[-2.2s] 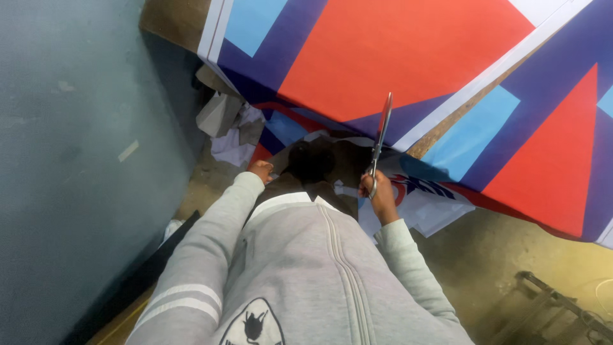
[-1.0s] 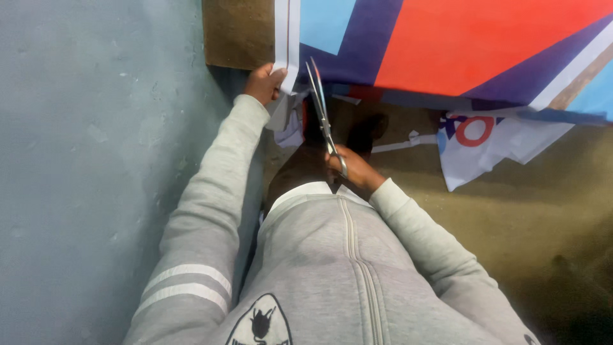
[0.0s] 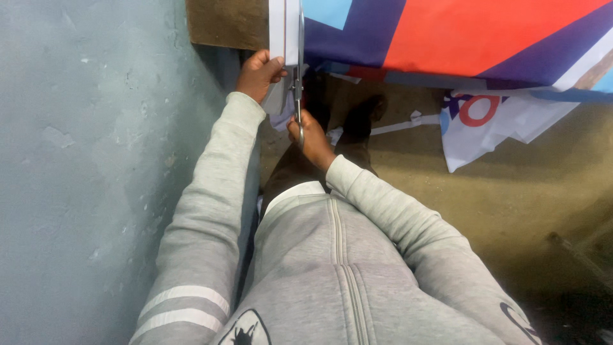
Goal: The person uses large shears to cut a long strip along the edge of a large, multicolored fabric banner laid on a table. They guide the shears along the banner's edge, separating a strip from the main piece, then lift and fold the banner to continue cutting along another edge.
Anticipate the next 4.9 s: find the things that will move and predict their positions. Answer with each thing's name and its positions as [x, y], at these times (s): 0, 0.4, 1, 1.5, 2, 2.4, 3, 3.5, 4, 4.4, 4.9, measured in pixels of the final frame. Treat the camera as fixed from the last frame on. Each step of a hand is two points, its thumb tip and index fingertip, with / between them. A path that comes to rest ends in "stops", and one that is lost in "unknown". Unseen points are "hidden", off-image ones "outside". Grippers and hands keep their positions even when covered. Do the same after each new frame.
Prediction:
large metal shears: [298, 86] [298, 88] [299, 58] [299, 49] [299, 29] [299, 4] outside outside outside outside outside
long white fabric strip: [284, 34] [283, 35] [282, 29] [282, 23] [280, 23] [279, 22] [277, 14] [276, 7] outside outside outside
left hand: [282, 59]/[279, 63] [282, 58]/[281, 60] [282, 57]/[278, 62] [282, 57]/[275, 63] [282, 59]/[275, 65] [281, 59]/[275, 66] [279, 60]/[272, 68] [278, 62]/[270, 70] [278, 62]/[273, 68] [278, 40]/[278, 44] outside
right hand: [289, 123]/[290, 124] [288, 121]/[290, 127] [289, 98]/[292, 101] [289, 90]/[292, 95] [289, 69]/[291, 77] [289, 46]/[295, 50] [291, 22]/[294, 27] [289, 9]/[294, 16] outside outside outside

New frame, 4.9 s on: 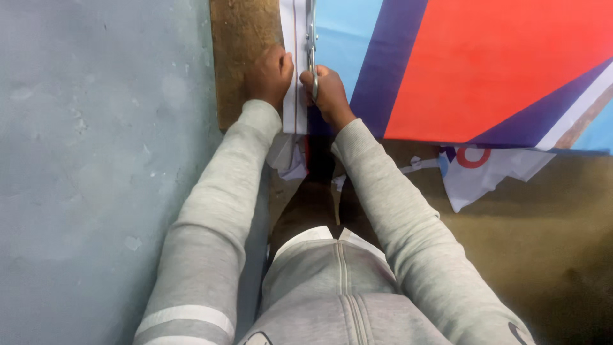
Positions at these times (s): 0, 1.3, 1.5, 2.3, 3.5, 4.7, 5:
large metal shears: [311, 40] outside outside outside outside outside outside
long white fabric strip: [295, 67] [297, 38] [296, 34] [295, 29] [295, 11] [296, 4] [295, 1]
left hand: [288, 56]/[282, 65] [287, 64]/[281, 74] [287, 66]/[280, 74] [283, 71]/[279, 76] [281, 74]/[280, 79] [283, 80]/[281, 84] [283, 78]/[280, 84]
right hand: [305, 79]/[312, 83] [301, 26]/[307, 34] [304, 30]/[307, 34] outside outside outside outside

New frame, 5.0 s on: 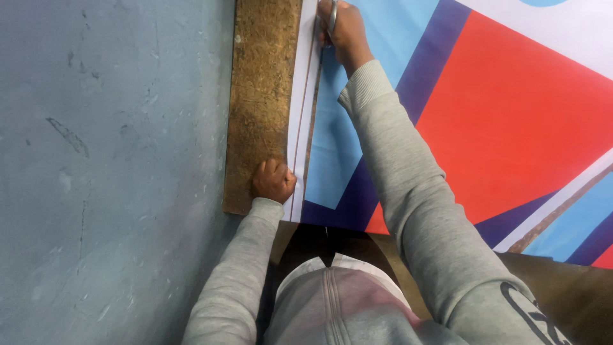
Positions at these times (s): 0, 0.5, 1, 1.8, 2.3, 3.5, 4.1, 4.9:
large metal shears: [332, 14] outside outside [348, 93] [386, 240] outside outside outside
long white fabric strip: [302, 111] [302, 106] [303, 101] [306, 108] [307, 96] hidden hidden hidden
left hand: [285, 171]/[282, 178] [283, 172]/[282, 178] [285, 172]/[282, 178] [291, 165]/[285, 171] [291, 164]/[286, 168] [505, 249]/[507, 229] [548, 257]/[550, 241] outside
right hand: [319, 11]/[330, 20] outside/[330, 7] outside [338, 129]/[342, 139] [377, 266]/[378, 267] outside outside outside

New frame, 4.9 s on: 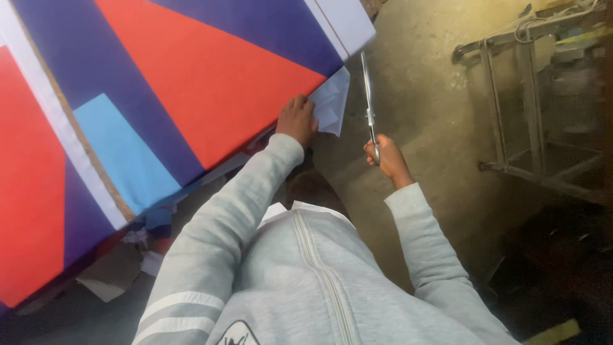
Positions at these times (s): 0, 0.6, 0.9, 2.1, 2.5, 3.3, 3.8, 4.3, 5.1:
large metal shears: [371, 115] [374, 104] [367, 91] [345, 67] [346, 69] [340, 51] [334, 40] [330, 28] [322, 23]
left hand: [316, 121]/[312, 107] [322, 73]/[319, 75] [320, 73]/[320, 74] [322, 74]/[321, 74] [322, 74]/[321, 74] [322, 73]/[322, 73] [322, 72]/[322, 72] [333, 67]/[329, 35] [337, 79]/[336, 46]
right hand: [365, 148]/[366, 148] [387, 132]/[389, 133] [382, 119]/[385, 120] [353, 94]/[359, 96] [356, 97]/[362, 99] [350, 79]/[356, 80] [345, 67]/[351, 68] [348, 57]/[355, 61] [336, 51]/[341, 54]

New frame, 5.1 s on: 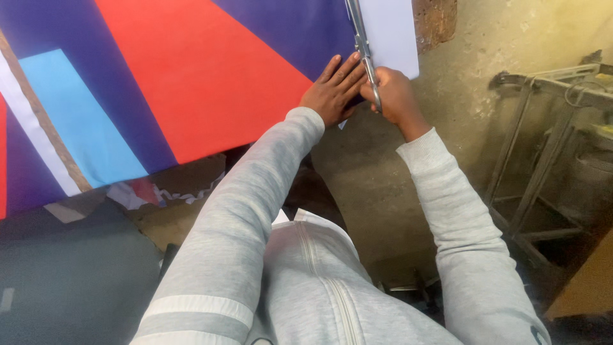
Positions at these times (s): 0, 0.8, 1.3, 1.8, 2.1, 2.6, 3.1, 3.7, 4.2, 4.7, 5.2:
large metal shears: [362, 46] [353, 21] outside outside outside outside outside outside outside outside outside
right hand: [366, 88]/[372, 93] [358, 64]/[370, 71] [354, 45]/[361, 49] [344, 16]/[349, 22] [345, 18]/[350, 23] outside outside outside outside outside outside

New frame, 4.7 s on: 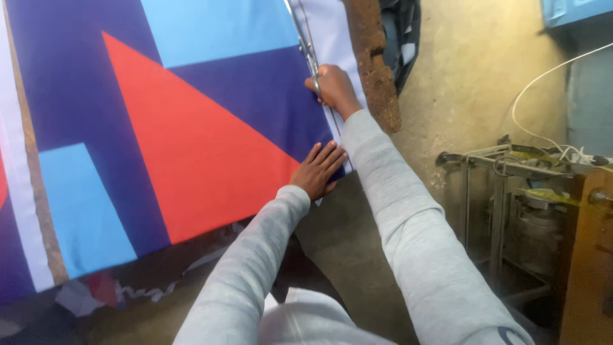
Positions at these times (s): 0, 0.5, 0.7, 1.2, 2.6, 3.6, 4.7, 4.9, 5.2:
large metal shears: [306, 50] [308, 45] [307, 44] [306, 46] [320, 53] [299, 23] [300, 28] [298, 22] outside
left hand: [335, 183]/[346, 155] [336, 179]/[348, 152] [334, 179]/[347, 152] [338, 177]/[347, 151] [344, 123]/[341, 117] [352, 123]/[348, 105] stops
right hand: [310, 83]/[316, 86] [305, 81]/[318, 87] [305, 81]/[317, 87] [306, 82]/[315, 89] [330, 93]/[333, 97] [302, 61]/[309, 66] [303, 64]/[308, 70] [301, 59]/[307, 65] [296, 36]/[303, 37]

